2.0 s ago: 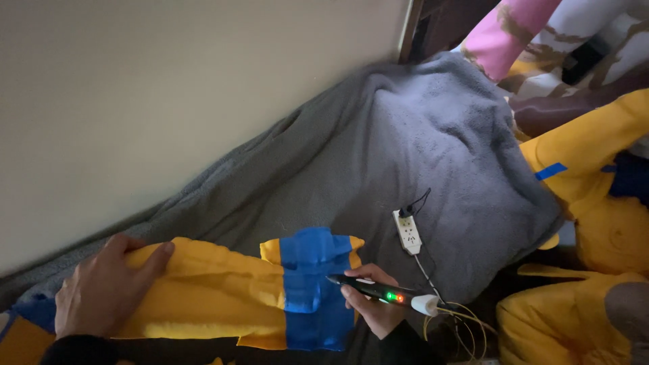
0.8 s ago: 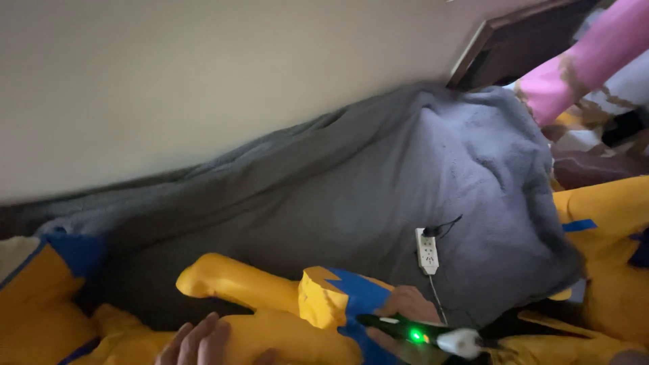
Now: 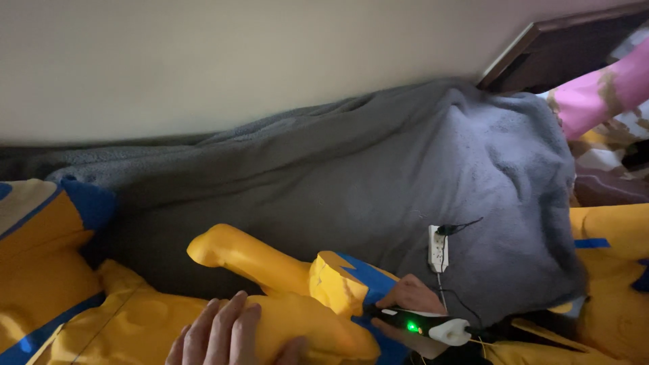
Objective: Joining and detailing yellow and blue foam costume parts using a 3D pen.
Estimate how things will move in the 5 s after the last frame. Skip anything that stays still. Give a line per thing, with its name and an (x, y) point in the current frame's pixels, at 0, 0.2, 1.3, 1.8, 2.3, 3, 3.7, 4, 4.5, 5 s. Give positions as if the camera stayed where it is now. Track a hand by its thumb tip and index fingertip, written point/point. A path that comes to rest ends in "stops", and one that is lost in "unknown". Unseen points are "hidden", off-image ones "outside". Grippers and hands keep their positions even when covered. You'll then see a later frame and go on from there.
black and white 3D pen: (416, 324) (417, 324) (418, 328) (410, 339) (413, 336) (412, 340) (412, 337) (414, 335) stops

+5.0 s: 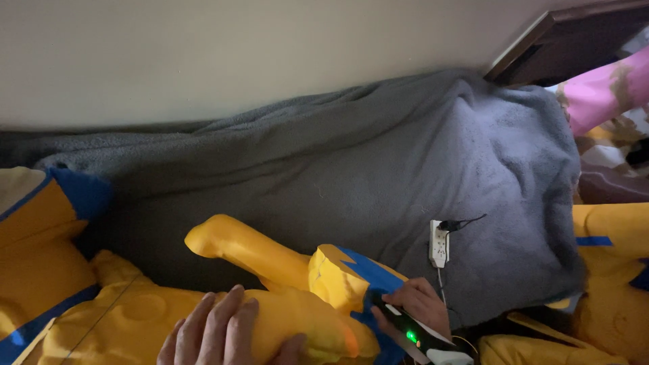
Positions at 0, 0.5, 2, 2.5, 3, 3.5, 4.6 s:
yellow costume part with blue tape band: (306, 311) (304, 310) (305, 310) (304, 310) (303, 309) (304, 309) (290, 302)
black and white 3D pen: (415, 332) (413, 332) (413, 333) (409, 333) (412, 327) (414, 327) (454, 314)
left hand: (289, 322)/(243, 302) (290, 324)/(241, 303) (289, 324)/(240, 301) (290, 324)/(239, 301) (290, 322)/(241, 301) (288, 321)/(240, 300) (266, 289)/(218, 259)
right hand: (375, 312)/(387, 299) (375, 309)/(388, 297) (375, 311)/(388, 298) (372, 315)/(381, 302) (373, 319)/(381, 302) (373, 320)/(383, 304) (406, 288)/(418, 279)

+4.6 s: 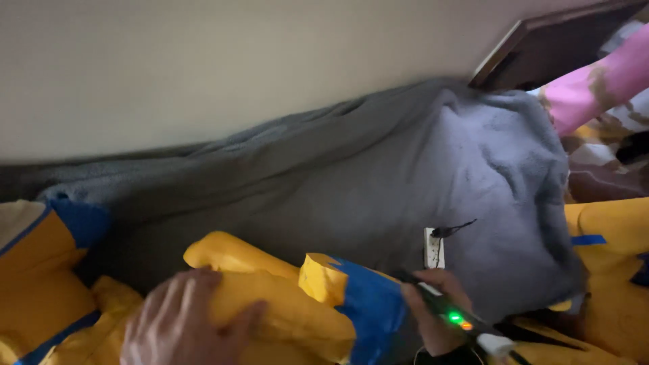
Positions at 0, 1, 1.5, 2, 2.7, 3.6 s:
yellow costume part with blue tape band: (284, 309) (296, 259) (298, 258) (327, 252) (285, 274) (258, 291)
black and white 3D pen: (450, 313) (451, 362) (449, 354) (444, 364) (456, 361) (447, 331)
left hand: (260, 298)/(213, 272) (256, 190)/(220, 181) (259, 188)/(222, 178) (308, 208)/(301, 177) (218, 266)/(219, 220) (173, 299)/(174, 255)
right hand: (402, 291)/(414, 281) (423, 345)/(429, 337) (418, 335)/(426, 328) (420, 354)/(418, 342) (418, 340)/(422, 332) (400, 313)/(410, 302)

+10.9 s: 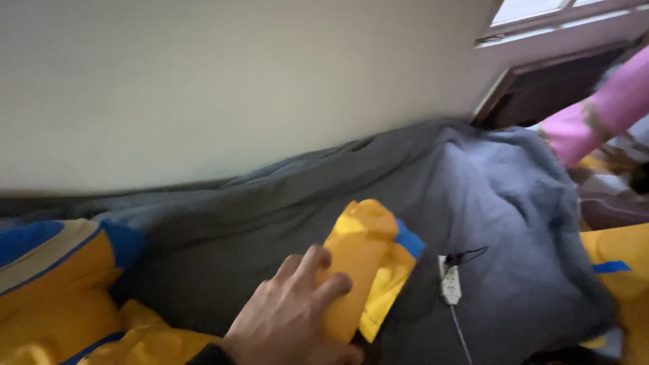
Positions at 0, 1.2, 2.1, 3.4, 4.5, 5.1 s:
yellow costume part with blue tape band: (355, 269) (345, 270) (358, 223) (298, 270) (303, 265) (306, 260)
black and white 3D pen: hidden (464, 243) (535, 327) (433, 241) (426, 221) (425, 221)
left hand: (338, 356)/(346, 282) (297, 312)/(304, 270) (295, 233)/(338, 183) (231, 271)/(238, 240) (243, 272)/(254, 230) (247, 268)/(253, 231)
right hand: (363, 357)/(357, 363) (428, 250)/(431, 248) (493, 305)/(497, 309) (401, 237)/(410, 243) (398, 225)/(409, 235) (397, 227)/(406, 236)

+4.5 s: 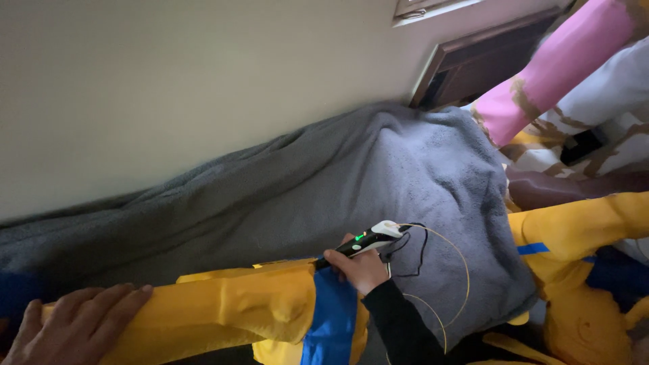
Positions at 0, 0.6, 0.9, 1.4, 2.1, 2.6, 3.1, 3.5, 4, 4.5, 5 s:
black and white 3D pen: (359, 243) (358, 243) (355, 244) (354, 243) (352, 242) (356, 242) (354, 235) (350, 234) (351, 239) (349, 240) (349, 249)
left hand: (133, 347)/(144, 287) (131, 348)/(138, 293) (131, 351)/(137, 295) (132, 357)/(137, 296) (132, 351)/(139, 295) (136, 348)/(141, 289) outside/(137, 290) (123, 354)/(141, 285) (119, 353)/(140, 284) (123, 355)/(142, 282) (118, 360)/(140, 285)
right hand: (327, 253)/(341, 262) (327, 254)/(339, 262) (324, 255)/(337, 262) (323, 257)/(336, 265) (322, 255)/(335, 261) (323, 257)/(337, 264) (322, 252)/(335, 260) (320, 248)/(333, 254) (318, 252)/(334, 259) (316, 257)/(333, 260) (316, 270)/(332, 267)

